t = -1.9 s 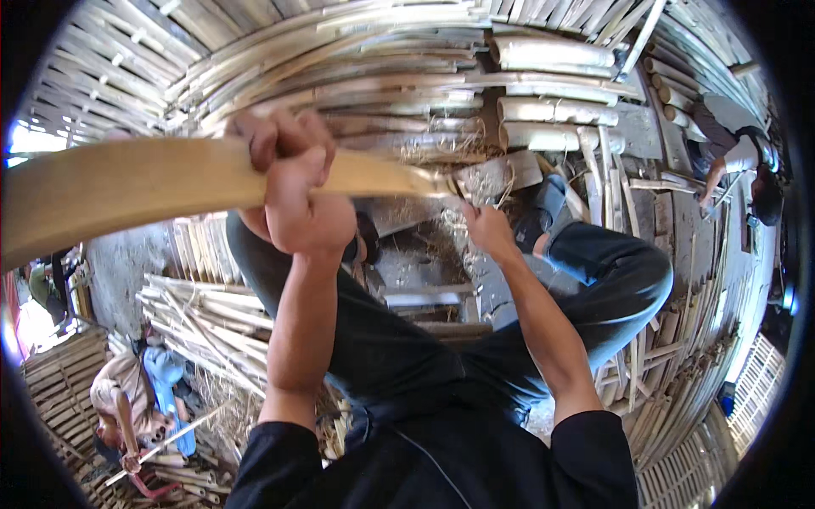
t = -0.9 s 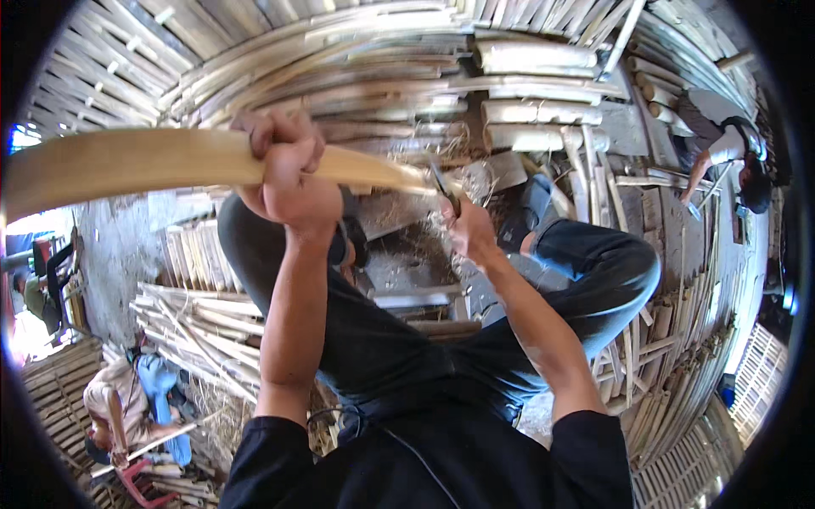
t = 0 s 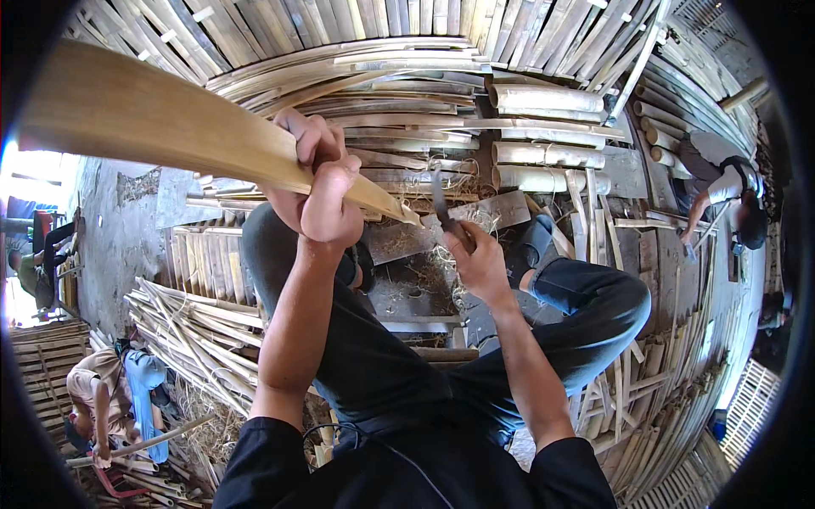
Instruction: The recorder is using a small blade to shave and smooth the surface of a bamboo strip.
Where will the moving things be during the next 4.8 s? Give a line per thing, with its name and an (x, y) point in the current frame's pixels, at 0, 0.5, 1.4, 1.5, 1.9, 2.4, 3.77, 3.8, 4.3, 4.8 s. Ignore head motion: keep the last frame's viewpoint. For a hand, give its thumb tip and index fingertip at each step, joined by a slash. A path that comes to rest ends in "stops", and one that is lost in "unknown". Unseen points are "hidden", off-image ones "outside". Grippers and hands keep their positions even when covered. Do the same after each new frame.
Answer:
wide pale bamboo strip: (274, 155) (266, 167) (263, 192) (281, 184) (272, 178) (270, 177) (247, 198) (251, 191) (253, 203) (248, 197)
curved knife with dark handle: (446, 219) (432, 234) (434, 257) (454, 223) (428, 236) (424, 254) (437, 193) (453, 180) (433, 209) (431, 201)
left hand: (342, 163)/(307, 165) (325, 158)/(295, 161) (308, 179)/(278, 183) (339, 184)/(299, 171) (330, 170)/(301, 191) (329, 174)/(305, 191) (310, 185)/(282, 189) (302, 184)/(279, 190) (292, 186)/(261, 189) (295, 195)/(263, 196)
right hand: (447, 237)/(459, 228) (437, 240)/(442, 235) (444, 272)/(448, 266) (465, 246)/(466, 224) (430, 255)/(441, 234) (424, 267)/(430, 267) (445, 218)/(444, 217) (452, 197)/(443, 205) (429, 228)/(424, 240) (438, 207)/(422, 225)

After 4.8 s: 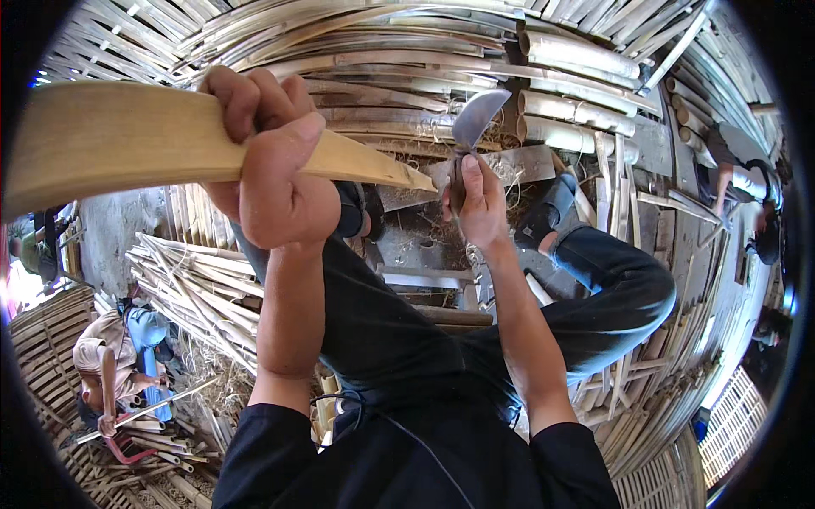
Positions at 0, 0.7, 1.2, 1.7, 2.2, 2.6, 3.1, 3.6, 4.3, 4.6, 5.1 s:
wide pale bamboo strip: (232, 140) (227, 122) (245, 134) (225, 139) (236, 129) (234, 133) (238, 128) (230, 144) (220, 126) (211, 123) (228, 114)
curved knife with dark handle: (462, 149) (462, 176) (467, 170) (514, 214) (466, 206) (427, 202) (413, 199) (405, 199) (429, 200) (426, 195) (441, 174)
left hand: (298, 134)/(253, 137) (294, 120)/(256, 124) (326, 132)/(271, 129) (276, 124)/(233, 123) (253, 155)/(218, 115) (249, 163)/(216, 119) (243, 168)/(209, 121) (229, 178)/(200, 133) (249, 171)/(223, 126) (250, 161)/(241, 115) (285, 120)/(246, 115)
right hand: (471, 157)/(449, 175) (468, 198)/(482, 177) (498, 148)/(515, 140) (515, 210)/(520, 211) (479, 211)/(468, 206) (422, 209)/(439, 203) (411, 208)/(420, 216) (404, 206)/(411, 215) (418, 207)/(428, 209) (427, 209)/(431, 196) (435, 192)/(441, 184)

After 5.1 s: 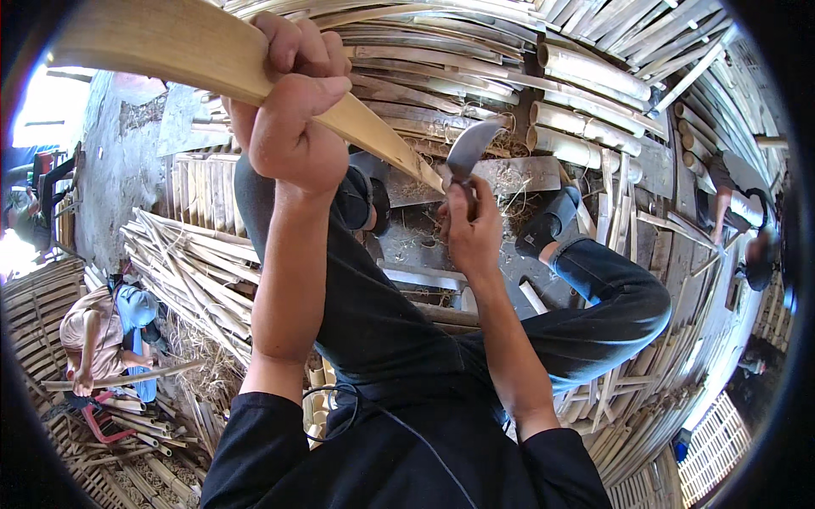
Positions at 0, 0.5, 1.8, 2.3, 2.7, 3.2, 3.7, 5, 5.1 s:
wide pale bamboo strip: (274, 74) (310, 73) (275, 111) (270, 83) (276, 85) (284, 90) (272, 107) (261, 111) (261, 109)
curved knife with dark handle: (460, 172) (489, 140) (460, 218) (462, 232) (543, 157) (472, 157) (452, 180) (463, 160) (436, 182)
left hand: (336, 90)/(293, 78) (376, 86)/(347, 95) (325, 126)/(273, 95) (281, 101)/(257, 67) (287, 108)/(263, 63) (285, 120)/(257, 70) (265, 115)/(235, 80) (263, 132)/(234, 91) (261, 131)/(233, 90)
right hand: (453, 189)/(458, 182) (472, 156)/(484, 155) (461, 222)/(467, 215) (474, 238)/(484, 223) (510, 189)/(526, 155) (464, 185)/(481, 166) (446, 200)/(462, 188) (455, 187)/(468, 167) (438, 202)/(448, 178)

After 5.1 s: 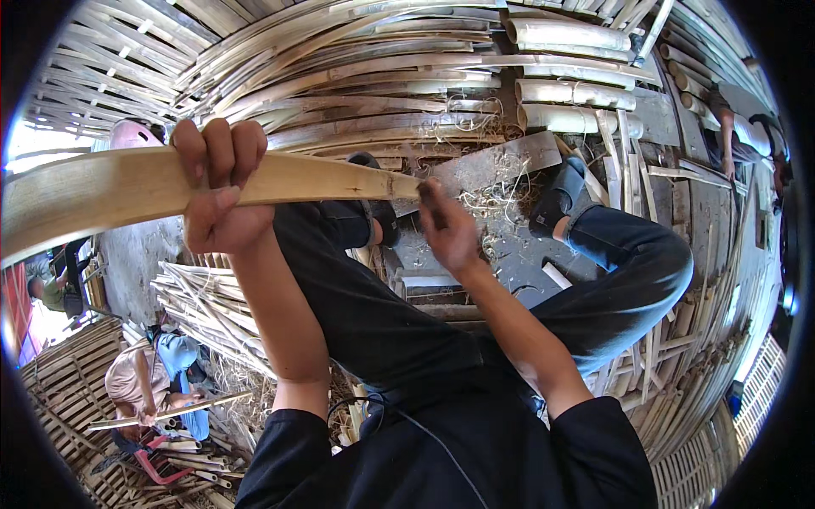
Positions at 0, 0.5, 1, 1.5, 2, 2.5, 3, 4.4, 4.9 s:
wide pale bamboo strip: (219, 178) (223, 183) (224, 192) (213, 196) (217, 198) (208, 181) (201, 170) hidden (619, 156)
curved knife with dark handle: (423, 187) (421, 193) (428, 195) (429, 184) (464, 207) (467, 165) (423, 182) (652, 11) (637, 247)
left hand: (223, 196)/(193, 168) (212, 204)/(187, 177) (214, 204)/(189, 180) (207, 214)/(184, 190) (222, 219)/(190, 194) (148, 169)/(180, 173) (175, 143)/(218, 154) unknown
right hand: (430, 206)/(434, 181) (425, 214)/(430, 192) (437, 211)/(443, 195) (432, 208)/(438, 186) (457, 214)/(468, 206) (461, 178)/(461, 183) (427, 209)/(434, 181) (634, 62)/(643, 22) (628, 258)/(640, 253)

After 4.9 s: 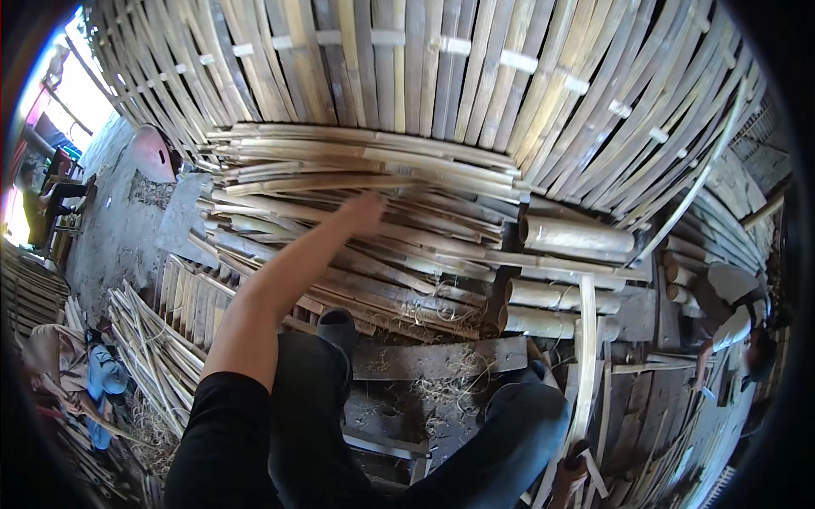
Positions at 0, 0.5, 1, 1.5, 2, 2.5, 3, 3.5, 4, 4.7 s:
curved knife with dark handle: (577, 452) (596, 448) (623, 442) (661, 429) (532, 428) (473, 389) (453, 393) (444, 421) (447, 428) (445, 397)
bamboo strip with a node: (325, 185) (330, 188) (277, 212) (157, 199) (233, 374) (247, 401) (286, 455) (255, 439) (254, 401) (281, 466)
left hand: (384, 229)/(380, 206) (359, 191)/(362, 175) (338, 208)/(333, 200) (183, 96)/(176, 77) (154, 374)/(175, 287) (109, 333)/(169, 383) (99, 424)/(200, 470) (111, 427)/(177, 455) (105, 378)/(159, 416) (141, 483)/(198, 500)
right hand: (564, 461)/(578, 456) (535, 475)/(548, 473) (560, 438)/(573, 434) (642, 420)/(652, 409) (491, 431)/(498, 430) (451, 410)/(471, 398) (458, 418)/(475, 396) (437, 441)/(451, 416) (431, 444)/(450, 421) (440, 419)/(454, 399)

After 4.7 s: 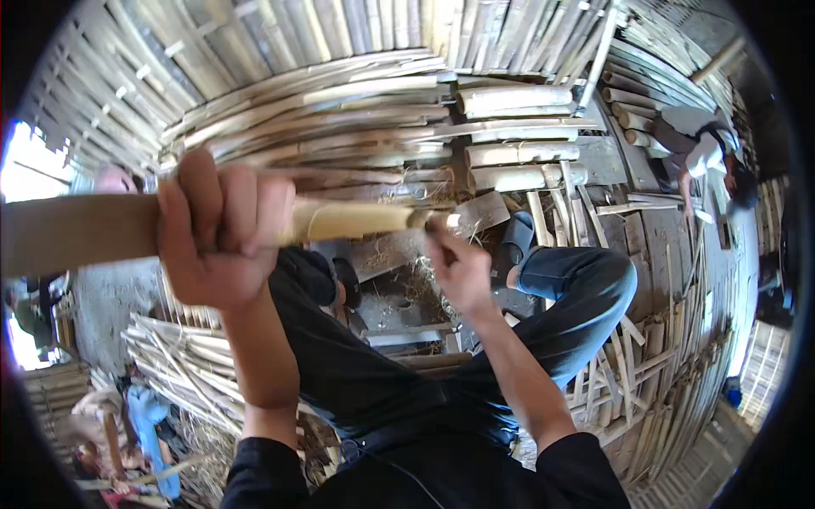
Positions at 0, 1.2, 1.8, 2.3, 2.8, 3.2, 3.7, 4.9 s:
curved knife with dark handle: (430, 225) (465, 266) (432, 238) (467, 225) (463, 192) (434, 237) (437, 251) (459, 183)
bamboo strip with a node: (280, 223) (234, 217) (219, 205) (230, 210) (230, 227) (242, 227) (243, 215) (222, 186)
left hand: (157, 178)/(202, 232) (109, 187)/(145, 218) (115, 164)/(141, 198) (111, 171)/(140, 206) (116, 178)/(154, 217) (126, 173)/(163, 214) (131, 162)/(154, 206) (102, 125)/(126, 163)
right hand: (435, 247)/(439, 226) (447, 273)/(453, 272) (431, 248)/(438, 246) (441, 240)/(454, 227) (453, 217)/(464, 214) (438, 238)/(452, 255) (439, 253)/(449, 268) (461, 198)/(465, 172)

